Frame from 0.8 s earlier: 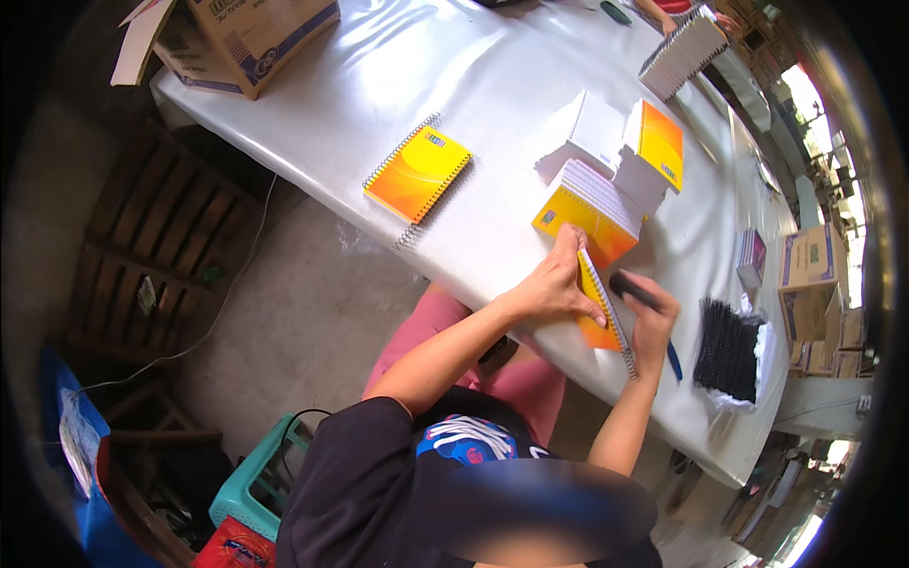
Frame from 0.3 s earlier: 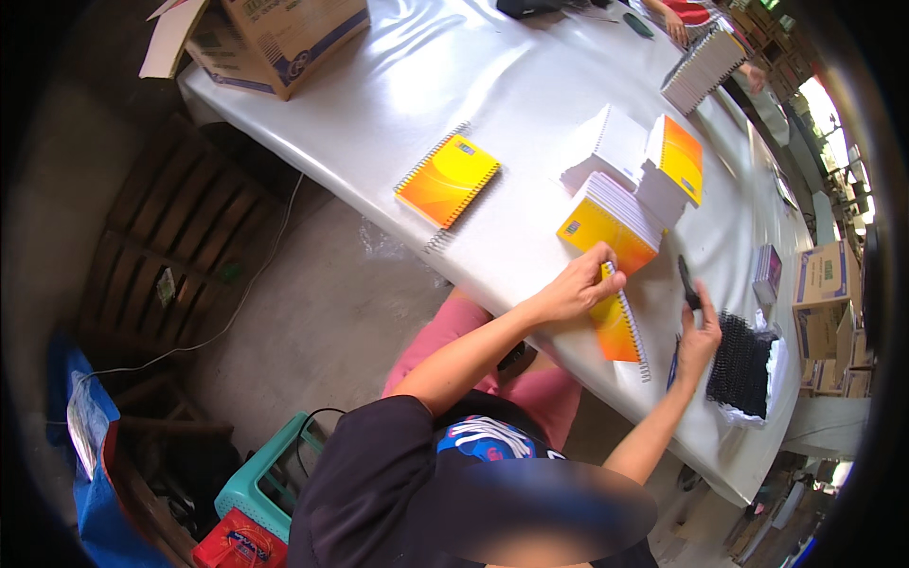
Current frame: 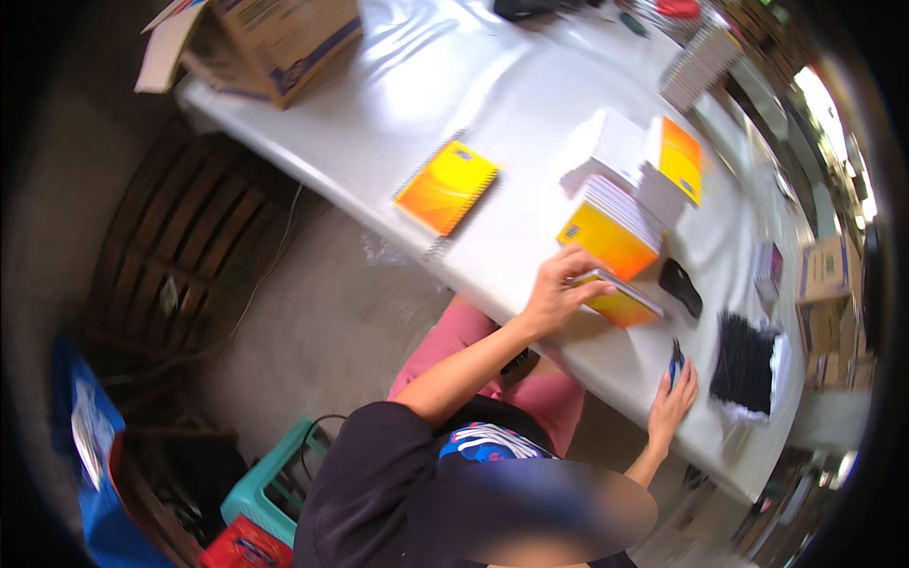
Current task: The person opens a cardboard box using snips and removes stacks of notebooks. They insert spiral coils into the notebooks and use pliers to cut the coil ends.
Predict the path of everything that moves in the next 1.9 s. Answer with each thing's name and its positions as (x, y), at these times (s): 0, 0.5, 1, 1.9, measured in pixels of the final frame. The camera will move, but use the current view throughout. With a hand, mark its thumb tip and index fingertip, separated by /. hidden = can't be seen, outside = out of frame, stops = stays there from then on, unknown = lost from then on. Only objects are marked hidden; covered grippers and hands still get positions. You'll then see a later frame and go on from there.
yellow-orange spiral notebook: (619, 300) (620, 306) (629, 309) (597, 263)
blue-handled pliers: (676, 365) (684, 349) (676, 342) (676, 353)
left hand: (611, 287)/(602, 276) (599, 303)/(602, 275) (601, 301)/(579, 239) (549, 257)/(525, 215)
right hand: (667, 373)/(691, 358) (617, 362)/(644, 330) (611, 359)/(636, 325) (633, 362)/(658, 339)

